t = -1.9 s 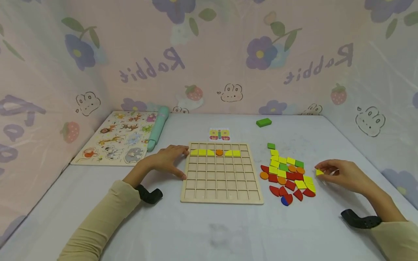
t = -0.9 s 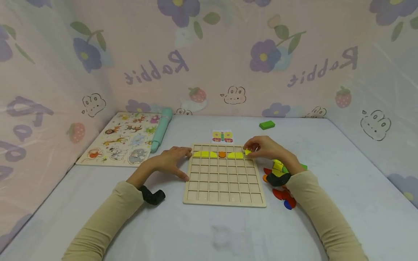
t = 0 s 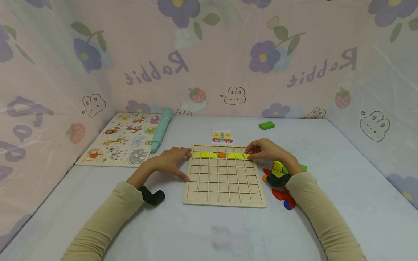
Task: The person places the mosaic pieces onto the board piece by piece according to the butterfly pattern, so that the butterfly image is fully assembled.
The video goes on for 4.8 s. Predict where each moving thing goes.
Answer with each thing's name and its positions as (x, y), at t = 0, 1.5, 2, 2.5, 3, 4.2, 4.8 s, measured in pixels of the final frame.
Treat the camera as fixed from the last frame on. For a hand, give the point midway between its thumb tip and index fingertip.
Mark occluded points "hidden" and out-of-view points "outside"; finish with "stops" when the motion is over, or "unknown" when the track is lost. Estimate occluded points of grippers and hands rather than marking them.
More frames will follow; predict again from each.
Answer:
yellow square tile: (294, 164) (294, 164) (294, 164) (294, 163) (272, 149) (197, 159) (196, 161)
right hand: (249, 157) (282, 154) (295, 164) (295, 164) (275, 151) (197, 161) (196, 162)

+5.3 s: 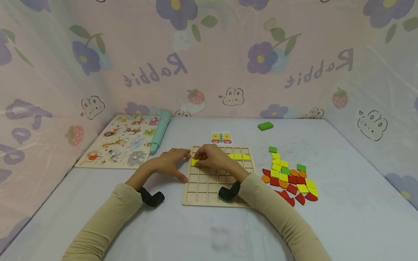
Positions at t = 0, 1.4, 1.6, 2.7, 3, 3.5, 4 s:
orange round tile: (294, 173) (294, 173) (294, 173) (292, 164) (276, 154) (222, 151) (205, 160)
right hand: (196, 163) (285, 155) (290, 162) (293, 166) (277, 157) (222, 153) (204, 161)

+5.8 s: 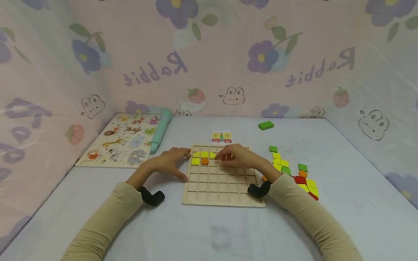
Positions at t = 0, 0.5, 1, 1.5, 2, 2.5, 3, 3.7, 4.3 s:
yellow square tile: (276, 155) (276, 155) (276, 155) (276, 155) (280, 154) (250, 146) (214, 158) (212, 162) (212, 162)
right hand: (219, 163) (214, 165) (268, 153) (277, 156) (282, 155) (252, 148) (216, 160) (214, 163) (230, 155)

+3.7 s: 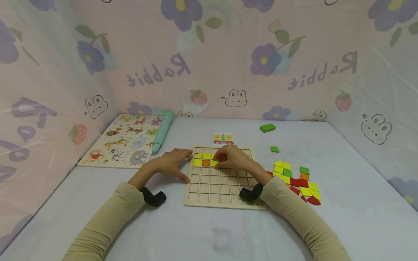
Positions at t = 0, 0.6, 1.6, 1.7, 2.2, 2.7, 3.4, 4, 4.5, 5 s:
green square tile: (274, 149) (274, 149) (275, 149) (274, 149) (250, 146) (224, 160) (223, 163) stops
right hand: (216, 165) (232, 157) (277, 150) (276, 150) (251, 148) (224, 162) (223, 166) (230, 160) (274, 158) (287, 166)

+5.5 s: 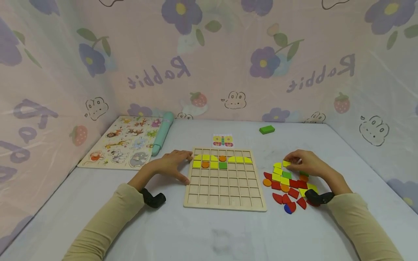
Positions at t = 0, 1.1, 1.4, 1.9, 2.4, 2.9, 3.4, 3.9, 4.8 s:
yellow square tile: (286, 163) (234, 159) (232, 164) stops
orange round tile: (266, 183) (266, 183) (266, 183) (266, 183) (266, 183) (266, 183) (267, 182) (259, 174) (241, 166)
right hand: (289, 165) (236, 161) (233, 165) (233, 167) (234, 166) (261, 171) (268, 184) (259, 175) (242, 167)

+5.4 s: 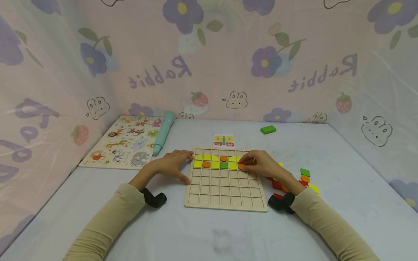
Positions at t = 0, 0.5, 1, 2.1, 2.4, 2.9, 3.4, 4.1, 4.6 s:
yellow square tile: hidden hidden (278, 171) (279, 168) (267, 160) (250, 163) (250, 166) stops
right hand: (243, 167) (265, 163) (284, 168) (281, 170) (269, 162) (251, 164) (252, 168) (252, 168) (269, 155)

